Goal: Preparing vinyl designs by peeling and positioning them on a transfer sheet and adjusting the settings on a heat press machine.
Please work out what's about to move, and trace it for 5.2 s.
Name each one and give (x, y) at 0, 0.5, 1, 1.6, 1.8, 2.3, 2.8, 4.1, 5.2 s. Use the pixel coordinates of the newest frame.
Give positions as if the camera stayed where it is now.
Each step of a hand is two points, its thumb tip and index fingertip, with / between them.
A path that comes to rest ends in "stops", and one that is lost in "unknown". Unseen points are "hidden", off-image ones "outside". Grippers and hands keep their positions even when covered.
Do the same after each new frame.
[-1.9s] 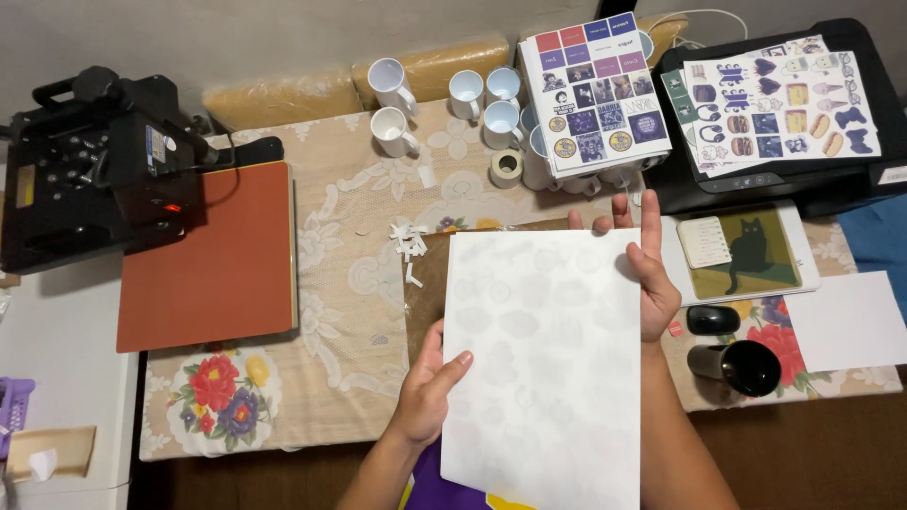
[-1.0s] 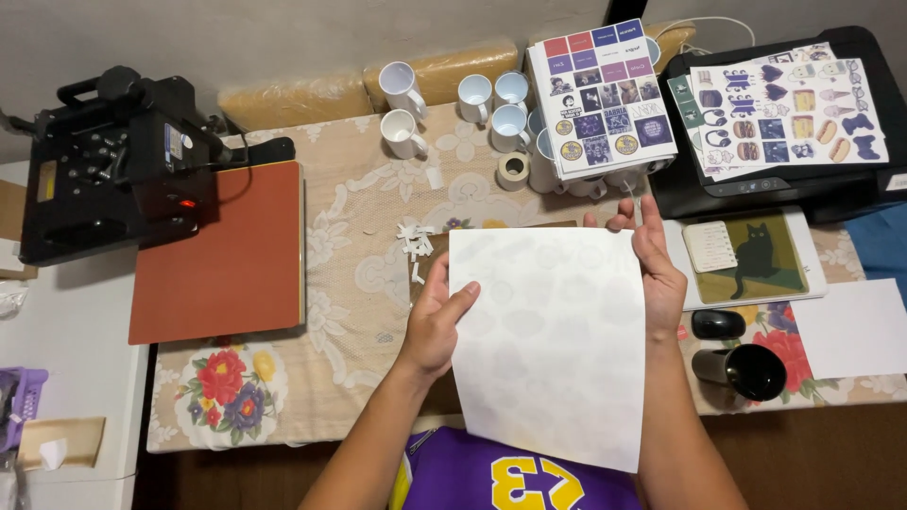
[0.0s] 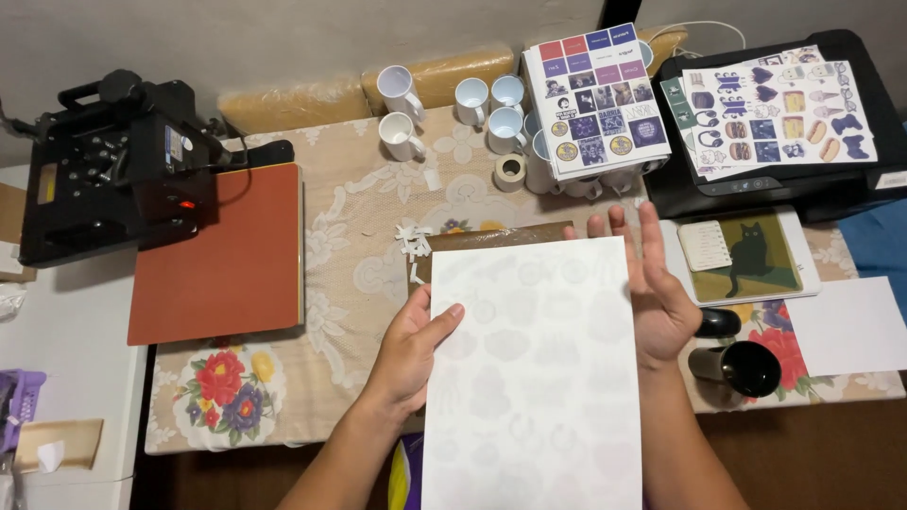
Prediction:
white transfer sheets with faint designs: (533, 385) (518, 380) (513, 373) (520, 325) (531, 337) (529, 347) (514, 348) (505, 319) (483, 274)
white adhesive tape strip: (622, 218) (625, 218) (629, 218) (676, 191) (686, 195) (628, 173) (587, 175) (595, 185) (629, 217)
left hand: (458, 305)/(460, 287) (450, 409)/(434, 358) (439, 372)/(447, 335) (458, 333)/(468, 309) (471, 342)/(478, 315) (472, 362)/(474, 331) (420, 314)/(401, 275) (404, 255)/(403, 244) (426, 260)/(428, 243)
right hand: (657, 263)/(644, 203) (622, 289)/(632, 219) (585, 297)/(650, 220) (602, 274)/(703, 203) (611, 274)/(715, 205) (614, 248)/(657, 168) (574, 246)/(613, 171) (572, 260)/(619, 186) (559, 315)/(638, 232)

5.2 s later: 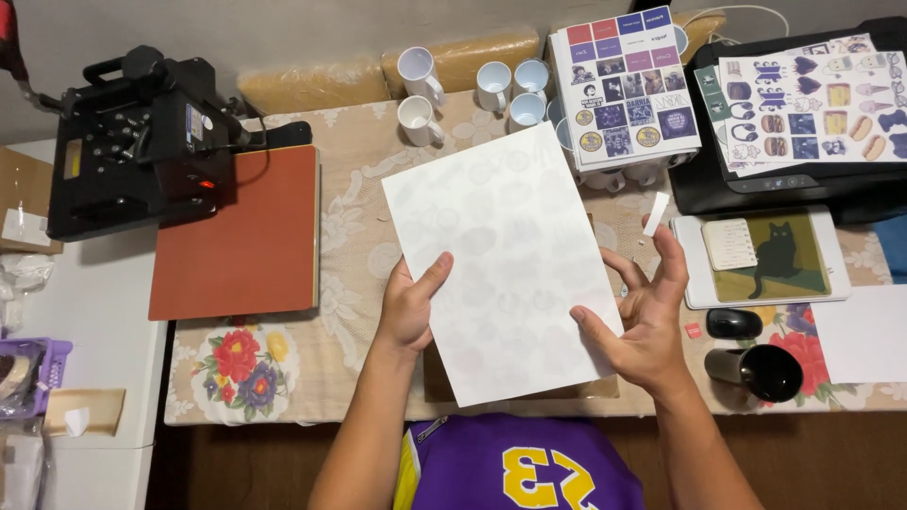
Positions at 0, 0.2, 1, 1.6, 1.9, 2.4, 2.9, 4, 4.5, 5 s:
white transfer sheets with faint designs: (502, 266) (499, 268) (508, 270) (531, 285) (538, 292) (527, 287) (533, 334) (558, 353) (559, 337) (542, 309)
white adhesive tape strip: (656, 214) (647, 220) (669, 216) (710, 208) (731, 223) (675, 252) hidden (556, 247) (536, 245) (539, 254)
left hand: (444, 251)/(447, 233) (447, 249)/(447, 239) (456, 248)/(455, 243) (473, 283)/(482, 260) (478, 289)/(487, 266) (473, 300)/(473, 281) (486, 319)/(487, 312) (514, 331)/(519, 321) (508, 329)/(501, 334) (499, 322)/(496, 298)
right hand: (578, 311)/(665, 230) (580, 311)/(665, 232) (580, 308)/(681, 236) (599, 281)/(720, 231) (603, 287)/(735, 250) (627, 291)/(758, 263) (566, 300)/(538, 218) (545, 269)/(495, 204) (542, 268)/(498, 199) (533, 264)/(507, 186)

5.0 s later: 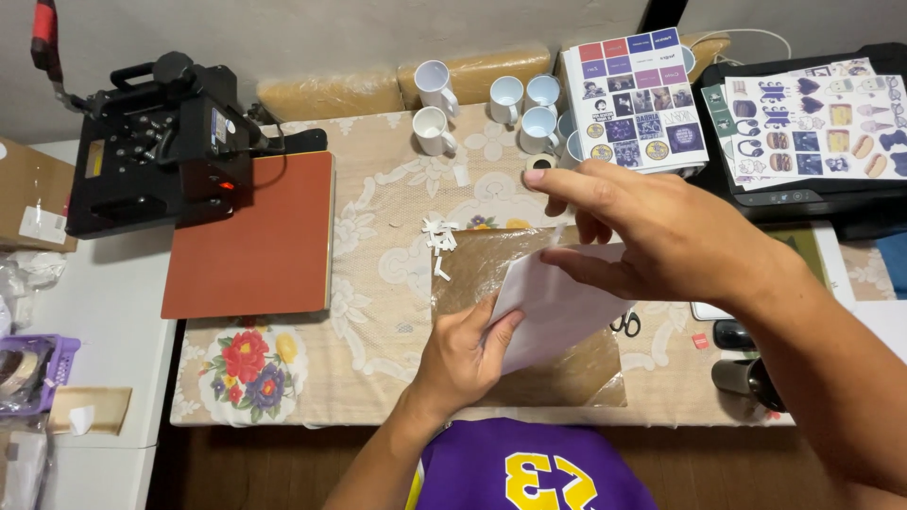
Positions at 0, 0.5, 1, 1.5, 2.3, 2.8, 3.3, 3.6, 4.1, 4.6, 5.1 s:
white transfer sheets with faint designs: (560, 305) (553, 311) (546, 314) (554, 320) (559, 323) (554, 314) (543, 303) (545, 301) (542, 315) (541, 310) (492, 283)
white adhesive tape strip: (561, 248) (565, 256) (568, 265) (573, 294) (560, 290) hidden hidden hidden hidden hidden hidden
left hand: (514, 320)/(512, 296) (511, 323)/(526, 290) (475, 352)/(535, 300) (472, 335)/(540, 300) (475, 331)/(539, 298) (547, 327)/(540, 305) (535, 303)/(532, 300) (539, 305)/(535, 298) (486, 295)/(484, 292) (415, 268)/(418, 266) (369, 249)/(372, 251)
right hand: (553, 260)/(534, 181) (567, 271)/(584, 258) (590, 287)/(584, 273) (602, 305)/(601, 284) (601, 293)/(569, 290) (574, 295)/(563, 288) (564, 296)/(562, 290) (560, 297)/(564, 290) (600, 309)/(601, 297) (633, 305)/(627, 296) (575, 319)/(575, 270)

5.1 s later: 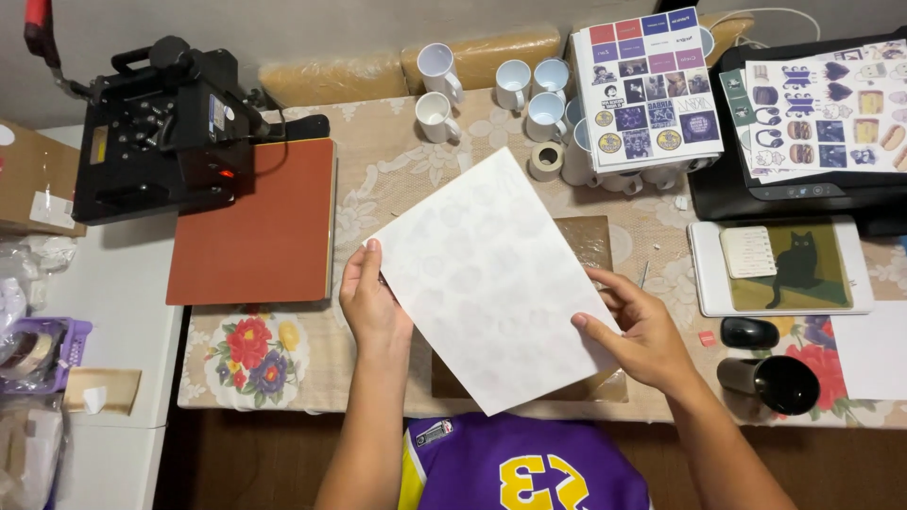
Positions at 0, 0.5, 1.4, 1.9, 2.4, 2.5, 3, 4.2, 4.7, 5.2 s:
white transfer sheets with faint designs: (496, 280) (492, 290) (517, 329) (519, 331) (515, 332) stops
white adhesive tape strip: hidden hidden (446, 255) (446, 255) (446, 255) (444, 252) (509, 279) (573, 292) (561, 293) (560, 302)
left hand: (371, 243)/(374, 245) (399, 263)/(390, 258) (449, 292)/(452, 286) (442, 279)/(446, 277) (441, 271)/(445, 271) (439, 271)/(445, 272) (507, 292)/(511, 281) (420, 249)/(421, 242) (384, 215)/(384, 208) (387, 230)/(386, 219)
right hand: (581, 320)/(583, 269) (569, 320)/(578, 289) (588, 359)/(590, 359) (588, 362)/(592, 360) (584, 359)/(592, 354) (581, 355)/(587, 351) (519, 282)/(510, 272) (587, 285)/(578, 281) (569, 309)/(565, 300) (568, 319)/(570, 302)

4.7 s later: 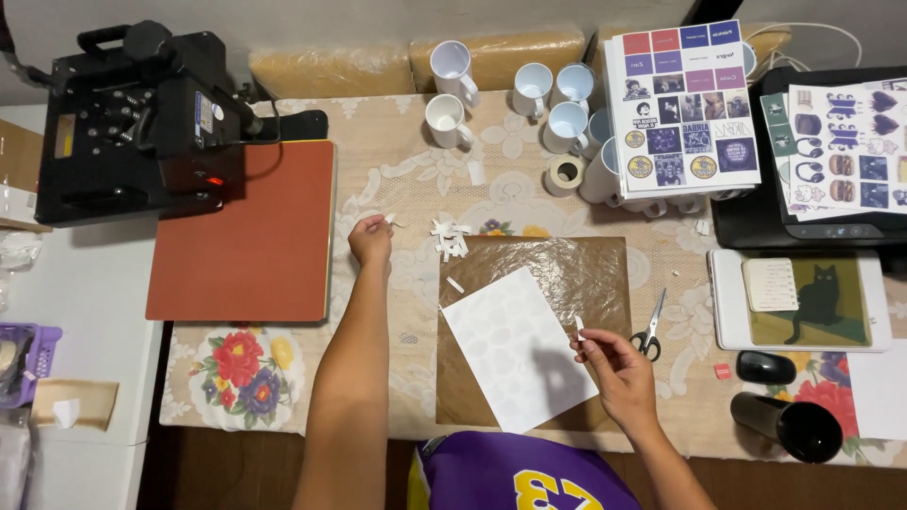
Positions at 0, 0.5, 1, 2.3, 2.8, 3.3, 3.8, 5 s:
white adhesive tape strip: (580, 329) (577, 337) (559, 333) (497, 320) (509, 277) stops
left hand: (385, 225)/(385, 218) (386, 239)/(385, 226) (483, 301)/(482, 289) (501, 329)/(496, 306) (512, 291)/(511, 269) (514, 282)/(515, 263) stops
right hand: (587, 347)/(582, 335) (585, 357)/(587, 336) (566, 340)/(576, 319) (532, 330)/(546, 304) (517, 309)/(539, 284) (518, 307)/(538, 284) (518, 306)/(537, 287) (523, 290)/(529, 282)

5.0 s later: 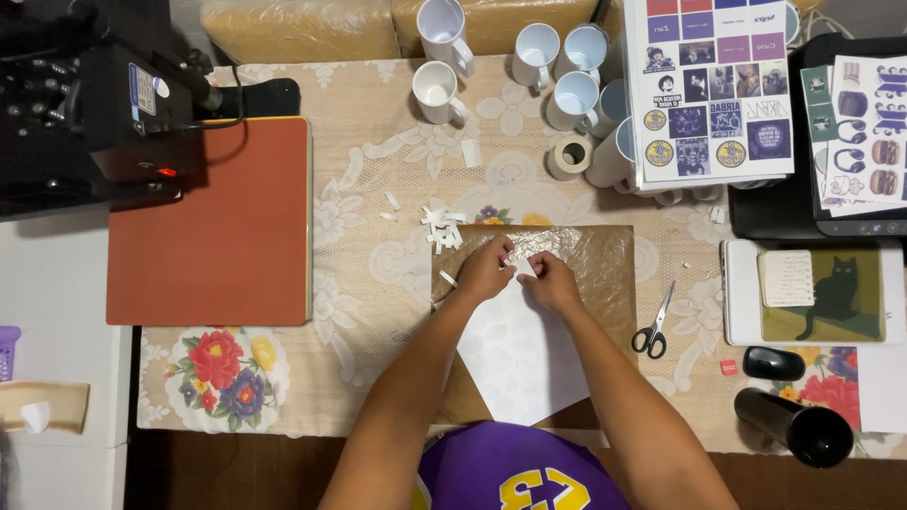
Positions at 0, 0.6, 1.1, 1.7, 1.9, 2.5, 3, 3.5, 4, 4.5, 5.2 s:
white transfer sheets with faint designs: (519, 341) (529, 339) (573, 375) (627, 497) (633, 504) outside outside (544, 390) (535, 296) (528, 324) (523, 358)
left hand: (512, 271)/(511, 250) (520, 288)/(520, 254) (576, 368)/(571, 363) (615, 471)/(635, 460) (621, 478)/(643, 464) (621, 494)/(619, 495) (616, 495)/(612, 489) (425, 325)/(423, 328) (415, 281)/(409, 240) (455, 329)/(441, 296) (450, 305)/(438, 299)
right hand: (521, 278)/(528, 269) (537, 294)/(539, 278) (588, 357)/(589, 348) (638, 444)/(635, 442) (638, 448)/(640, 447) (638, 470)/(629, 458) (641, 459)/(631, 444) (675, 368)/(671, 333) (649, 306)/(646, 285) (601, 346)/(609, 326) (590, 375)/(606, 373)

